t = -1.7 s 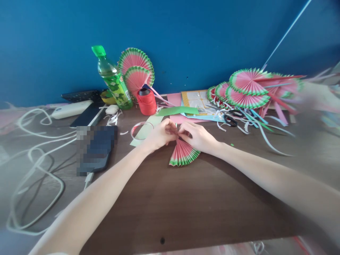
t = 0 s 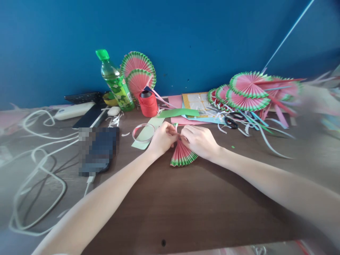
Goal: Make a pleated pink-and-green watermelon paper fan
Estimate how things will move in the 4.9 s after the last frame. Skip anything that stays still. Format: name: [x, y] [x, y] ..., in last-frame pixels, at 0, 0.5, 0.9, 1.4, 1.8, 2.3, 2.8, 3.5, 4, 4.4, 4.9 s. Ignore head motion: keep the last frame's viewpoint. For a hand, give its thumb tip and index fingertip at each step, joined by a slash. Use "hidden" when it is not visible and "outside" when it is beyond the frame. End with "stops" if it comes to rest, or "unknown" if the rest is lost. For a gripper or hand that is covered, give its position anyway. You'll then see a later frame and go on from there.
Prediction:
pleated pink-and-green paper fan: [182, 153] [189, 156] [188, 155] stops
left hand: [178, 137]/[173, 133] [179, 139]/[176, 134] [176, 136]/[179, 138] stops

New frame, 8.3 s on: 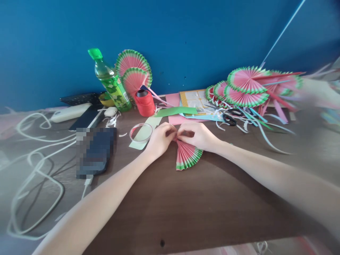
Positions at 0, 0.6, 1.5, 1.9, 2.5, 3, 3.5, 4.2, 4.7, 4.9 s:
right hand: [179, 137]/[179, 139] [178, 137]/[181, 137] [179, 131]/[182, 132] [178, 138]/[180, 139] [181, 136]/[183, 137] [181, 138]/[181, 138] [179, 137]/[181, 138] [182, 133]/[184, 134] [180, 139]/[178, 142] [181, 138]/[178, 143]

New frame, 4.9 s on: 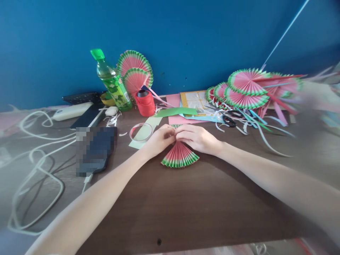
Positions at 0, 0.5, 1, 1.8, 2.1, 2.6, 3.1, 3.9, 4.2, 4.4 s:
right hand: [180, 138]/[177, 143] [181, 135]/[178, 139] [179, 135]/[177, 137] [179, 140]/[178, 132] [180, 142]/[177, 135] [182, 138]/[182, 137] [179, 140]/[182, 141] [180, 140]/[182, 138] stops

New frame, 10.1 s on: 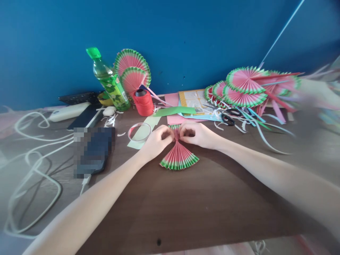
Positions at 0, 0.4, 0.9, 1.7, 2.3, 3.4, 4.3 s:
left hand: [173, 137]/[173, 139] [174, 136]/[174, 138] [173, 135]/[172, 136] [173, 134]/[167, 132] [176, 137]/[168, 132] [176, 136]/[169, 133] [177, 137]/[173, 134]

